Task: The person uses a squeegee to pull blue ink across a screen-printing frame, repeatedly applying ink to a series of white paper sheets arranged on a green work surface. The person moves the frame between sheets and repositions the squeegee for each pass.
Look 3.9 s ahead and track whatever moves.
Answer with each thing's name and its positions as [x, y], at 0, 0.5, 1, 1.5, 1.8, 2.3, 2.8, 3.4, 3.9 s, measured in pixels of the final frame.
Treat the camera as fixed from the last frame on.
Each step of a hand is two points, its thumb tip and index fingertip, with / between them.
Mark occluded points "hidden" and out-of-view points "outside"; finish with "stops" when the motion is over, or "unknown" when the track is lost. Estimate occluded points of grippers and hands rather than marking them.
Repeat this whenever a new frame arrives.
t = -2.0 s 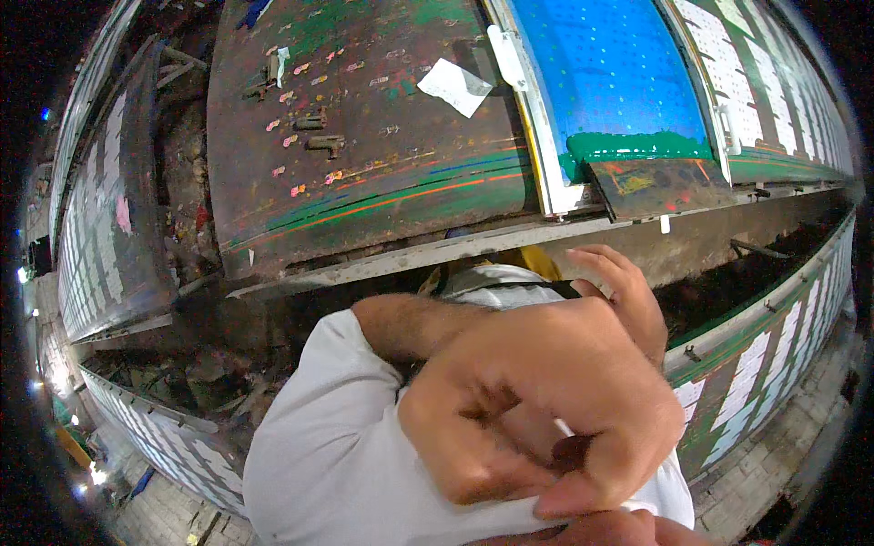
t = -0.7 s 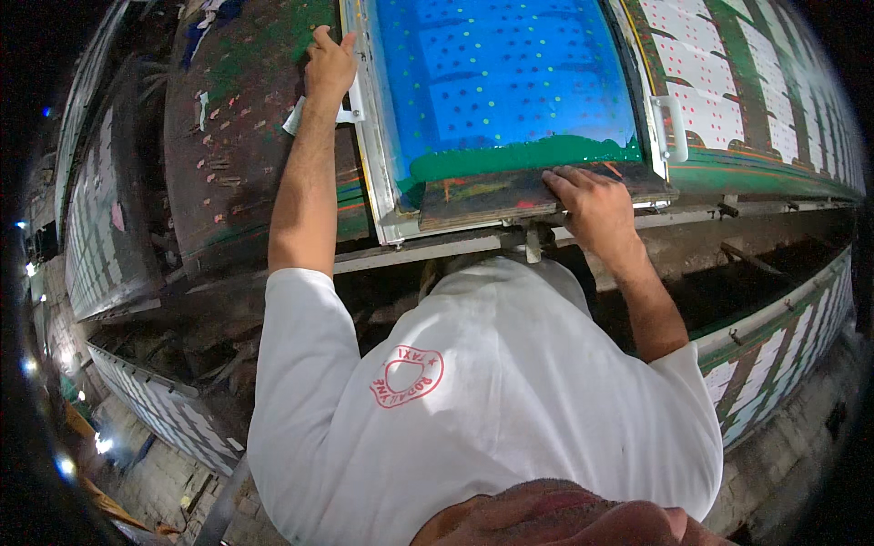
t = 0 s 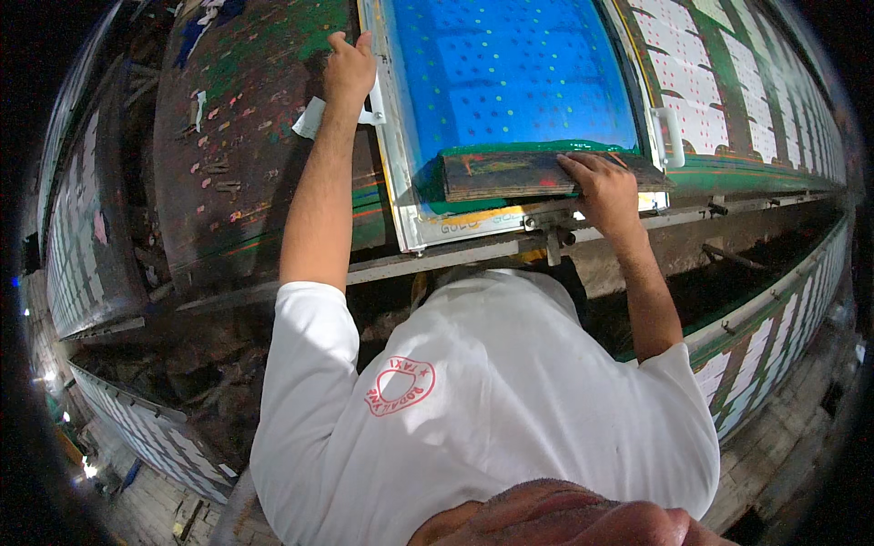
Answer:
screen-printing frame with blue mesh: [508, 71] [499, 56] [506, 56] [508, 63] [505, 56] [515, 83] [513, 82] [480, 76] [543, 59]
paint-stained wooden squeegee: [549, 173] [523, 7] outside outside [537, 63] [577, 184] [626, 199] [716, 190] [584, 205]
left hand: [368, 33]/[339, 37] [349, 46]/[330, 53] [345, 52]/[335, 56] [346, 50]/[338, 55] [351, 41]/[342, 48] [364, 42]/[337, 52] [353, 44]/[324, 53] [338, 50]/[315, 64] [307, 59]/[318, 66]
right hand: [577, 181]/[564, 154] [531, 15]/[527, 12] outside outside [553, 63]/[538, 57] [583, 168]/[563, 152] [573, 197]/[558, 176] [620, 226]/[607, 200] [666, 126]/[654, 118]

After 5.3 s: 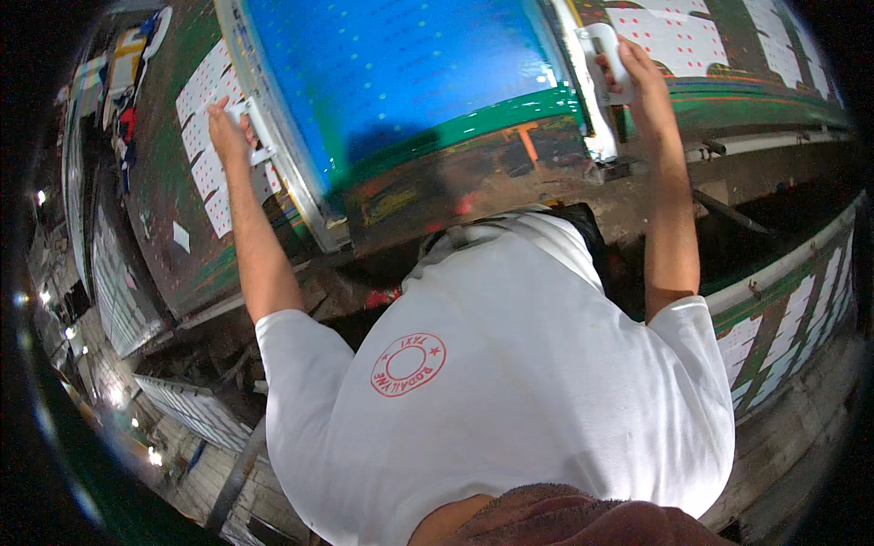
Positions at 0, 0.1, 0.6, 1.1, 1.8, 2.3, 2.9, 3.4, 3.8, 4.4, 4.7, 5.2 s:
screen-printing frame with blue mesh: [396, 48] [399, 41] [401, 46] [417, 43] [403, 44] [387, 36] [401, 41] [398, 47] [403, 53] [406, 39] [405, 39] [404, 17]
paint-stained wooden squeegee: [467, 184] [467, 182] [468, 182] [453, 180] [443, 149] outside outside [392, 21] [445, 148] [455, 185] [462, 186] [466, 182]
left hand: [211, 106]/[230, 97] [214, 105]/[233, 96] [228, 101]/[247, 95] [240, 91]/[261, 89] [251, 84]/[273, 87] [252, 94]/[268, 99] [250, 103]/[264, 108] [254, 93]/[264, 99] [268, 83]/[265, 86] [267, 85]/[263, 94] [259, 92]/[253, 101] [255, 97]/[250, 104]
right hand: [623, 44]/[609, 35] [617, 45]/[605, 34] [597, 56]/[615, 33] [494, 195]/[457, 172] [476, 150]/[444, 128] outside outside [413, 9]/[398, 8] [483, 144]/[450, 126] [490, 189]/[453, 163] [526, 192]/[494, 161] [606, 79]/[600, 51]

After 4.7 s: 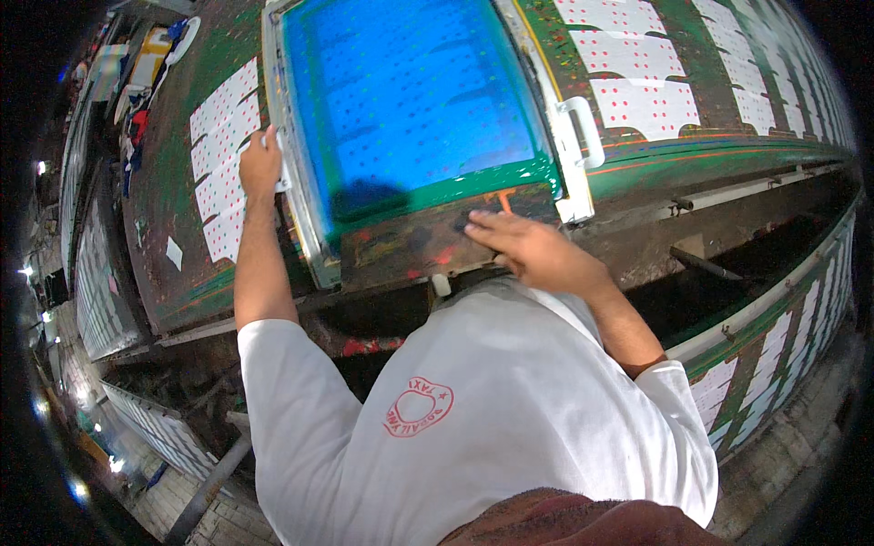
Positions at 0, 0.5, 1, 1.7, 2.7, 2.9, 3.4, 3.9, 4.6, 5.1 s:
screen-printing frame with blue mesh: [410, 98] [413, 79] [428, 71] [628, 54] [606, 69] [610, 66] [618, 76] [615, 80] [604, 63] [604, 76]
paint-stained wooden squeegee: [451, 240] [453, 238] [464, 252] [665, 184] [673, 185] [675, 179] [676, 167] [629, 67] outside [607, 22]
left hand: [273, 127]/[264, 135] [268, 131]/[261, 137] [248, 121]/[256, 124] [467, 32]/[461, 39] [478, 36]/[479, 51] [481, 34]/[483, 49] [489, 32]/[482, 47] [487, 41]/[479, 52] [488, 56]/[470, 64] [481, 45]/[469, 62]
right hand: [507, 249]/[481, 219] [585, 146]/[582, 120] [615, 138]/[611, 107] [730, 132]/[726, 113] [689, 210]/[679, 180] [694, 194]/[681, 172] [700, 176]/[685, 152] [652, 76]/[636, 56] outside [626, 25]/[617, 22]

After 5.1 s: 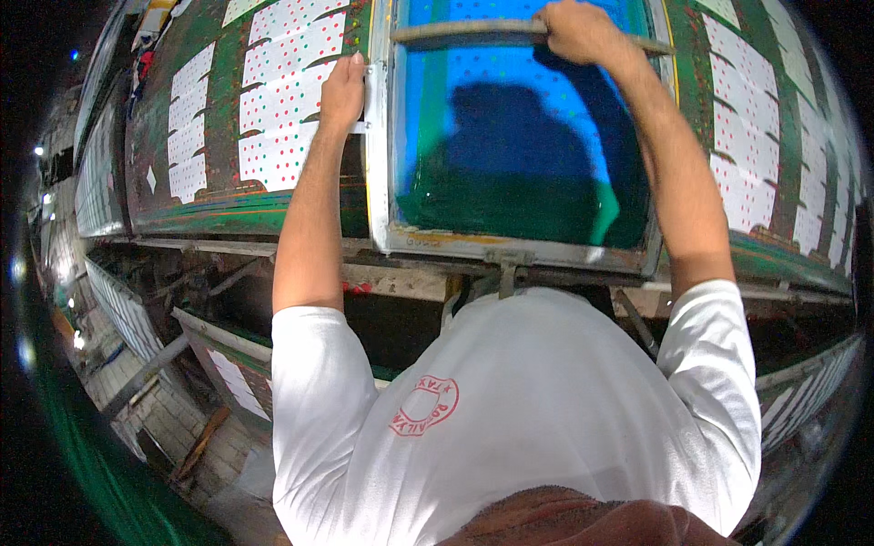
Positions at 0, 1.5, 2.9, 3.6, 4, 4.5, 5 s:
screen-printing frame with blue mesh: [522, 96] [542, 75] [755, 144] [713, 136] [714, 138] [723, 147] [727, 138]
paint-stained wooden squeegee: [530, 31] [526, 247] [733, 273] [688, 257] [737, 262] [736, 247] [743, 121]
left hand: [359, 57]/[359, 69] [355, 56]/[342, 59] [660, 65]/[642, 72] [658, 73]/[628, 73] [648, 65]/[610, 60] [654, 64]/[627, 65] [654, 71]/[629, 76]
right hand: [555, 38]/[550, 33] [683, 190]/[690, 173] [795, 227]/[787, 218] [767, 267]/[779, 249] [742, 273]/[742, 257] [747, 261]/[749, 238] [756, 133]/[748, 116]

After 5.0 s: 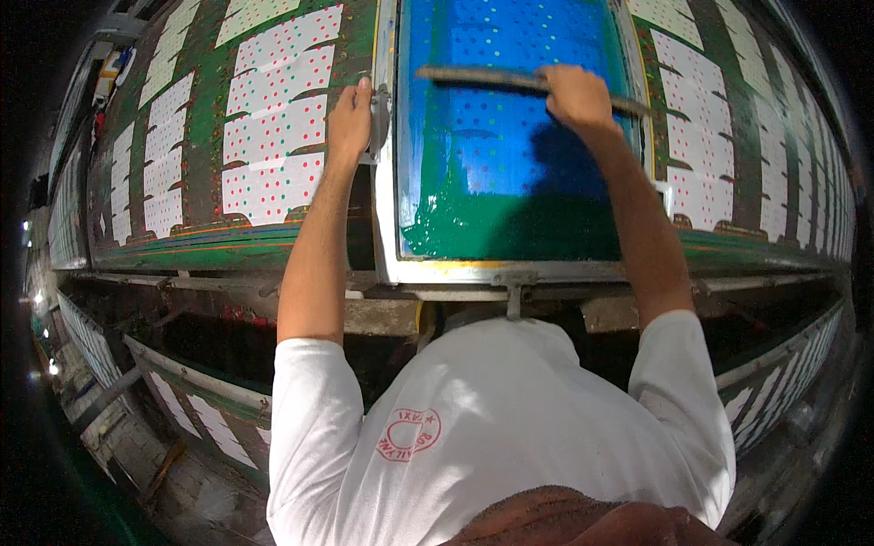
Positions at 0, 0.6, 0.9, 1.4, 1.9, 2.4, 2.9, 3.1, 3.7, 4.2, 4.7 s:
screen-printing frame with blue mesh: [512, 112] [519, 121] [516, 127] [512, 122] [518, 125] [501, 110] [533, 108] [531, 107] [604, 111] [705, 153] [706, 155]
paint-stained wooden squeegee: [533, 85] outside [560, 48] [532, 167] [538, 221] [537, 268] [531, 268] [533, 267] [592, 261] [697, 268] [695, 267]
left hand: [365, 81]/[366, 94] [364, 94]/[354, 107] [363, 89]/[352, 103] [361, 77]/[360, 87] [362, 72]/[361, 80] [352, 75]/[346, 88] [346, 79]/[348, 100] [347, 83]/[352, 99] [398, 39]/[402, 56] [603, 81]/[589, 92] [608, 90]/[587, 98]
right hand: [557, 92]/[543, 76] outside outside [562, 169]/[546, 158] [567, 233]/[548, 214] [544, 281]/[534, 253] [661, 210]/[658, 200] [660, 201]/[647, 203] [709, 203]/[693, 197] [760, 220]/[747, 216] [757, 221]/[746, 223]

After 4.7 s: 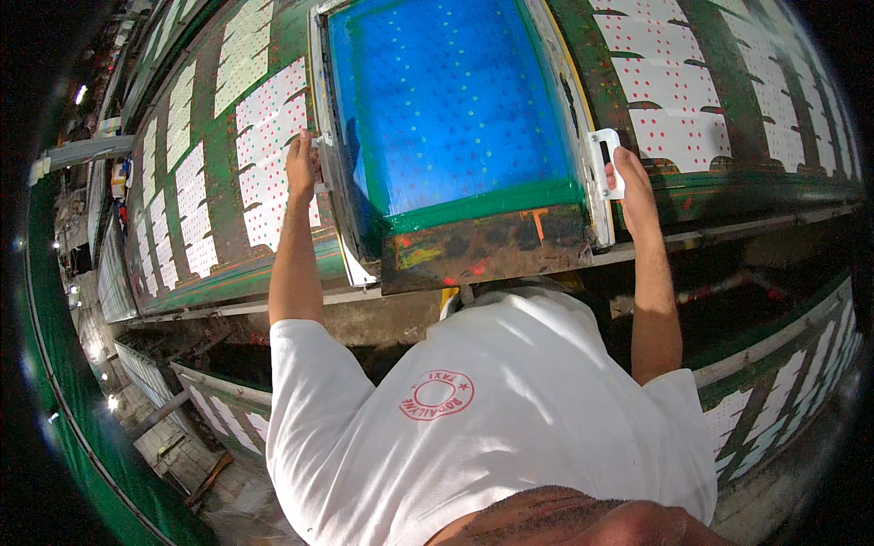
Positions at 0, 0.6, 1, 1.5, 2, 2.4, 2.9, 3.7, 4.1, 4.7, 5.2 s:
screen-printing frame with blue mesh: [448, 109] [447, 104] [452, 108] [449, 109] [437, 102] [438, 99] [435, 104] [446, 112] [445, 102] [448, 90] [445, 92]
paint-stained wooden squeegee: [485, 250] [482, 247] [494, 226] [494, 210] [490, 160] [445, 23] outside [494, 194] [496, 200] [486, 243] [487, 246]
left hand: [302, 130]/[315, 137] [310, 128]/[322, 133] [310, 125]/[329, 130] [315, 123]/[329, 124] [316, 123]/[331, 129] [317, 130]/[329, 135] [326, 134]/[325, 143] [315, 124]/[324, 128] [319, 124]/[320, 124] [322, 128]/[316, 136] [323, 131]/[316, 140]
right hand: [619, 150]/[609, 159] [532, 243]/[528, 209] [510, 241]/[489, 219] [512, 221]/[491, 202] [493, 167]/[475, 151] [448, 26]/[443, 19] outside [501, 193]/[481, 181] [511, 214]/[490, 200] [510, 270]/[494, 235] [602, 149]/[610, 134]

